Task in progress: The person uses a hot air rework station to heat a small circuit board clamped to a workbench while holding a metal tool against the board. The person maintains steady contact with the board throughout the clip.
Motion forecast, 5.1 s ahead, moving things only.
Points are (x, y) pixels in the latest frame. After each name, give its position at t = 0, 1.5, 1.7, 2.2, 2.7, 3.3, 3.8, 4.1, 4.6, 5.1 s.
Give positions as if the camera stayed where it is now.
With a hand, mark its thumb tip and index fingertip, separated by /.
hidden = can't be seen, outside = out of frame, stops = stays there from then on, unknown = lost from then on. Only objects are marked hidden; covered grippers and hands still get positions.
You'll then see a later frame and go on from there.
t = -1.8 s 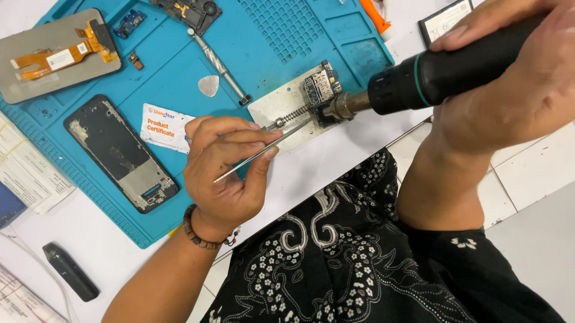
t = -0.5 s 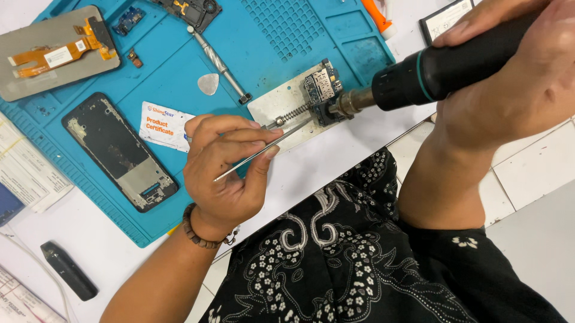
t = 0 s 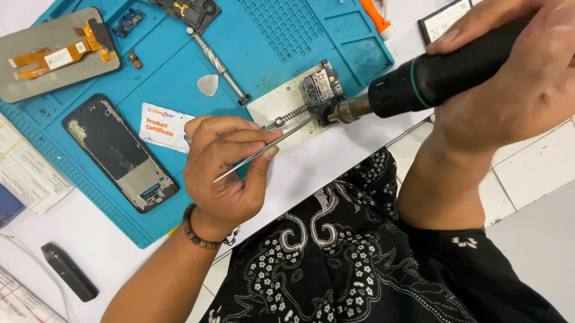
black hot air gun: (437, 78) (444, 69) (443, 73) (438, 75) (443, 70) (440, 74) (446, 67) (444, 70) (445, 69) (442, 76)

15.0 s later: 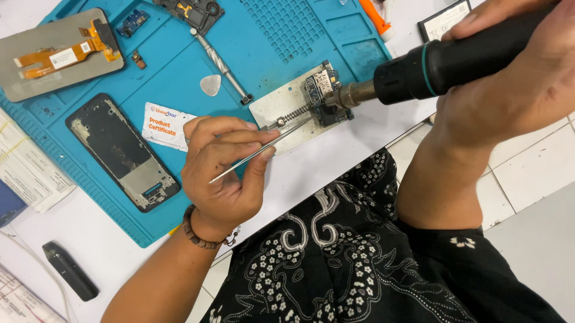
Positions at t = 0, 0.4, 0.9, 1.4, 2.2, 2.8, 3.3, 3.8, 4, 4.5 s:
black hot air gun: (447, 65) (447, 71) (442, 75) (445, 73) (445, 69) (442, 71) (443, 70) (442, 71) (439, 75) (447, 69)
right hand: (573, 2)/(477, 36) outside/(476, 42) (574, 8)/(475, 41) outside/(475, 41) (568, 7)/(468, 41) (566, 14)/(475, 38) (564, 9)/(472, 40) (563, 7)/(463, 45) (562, 9)/(465, 42) (567, 8)/(466, 42)

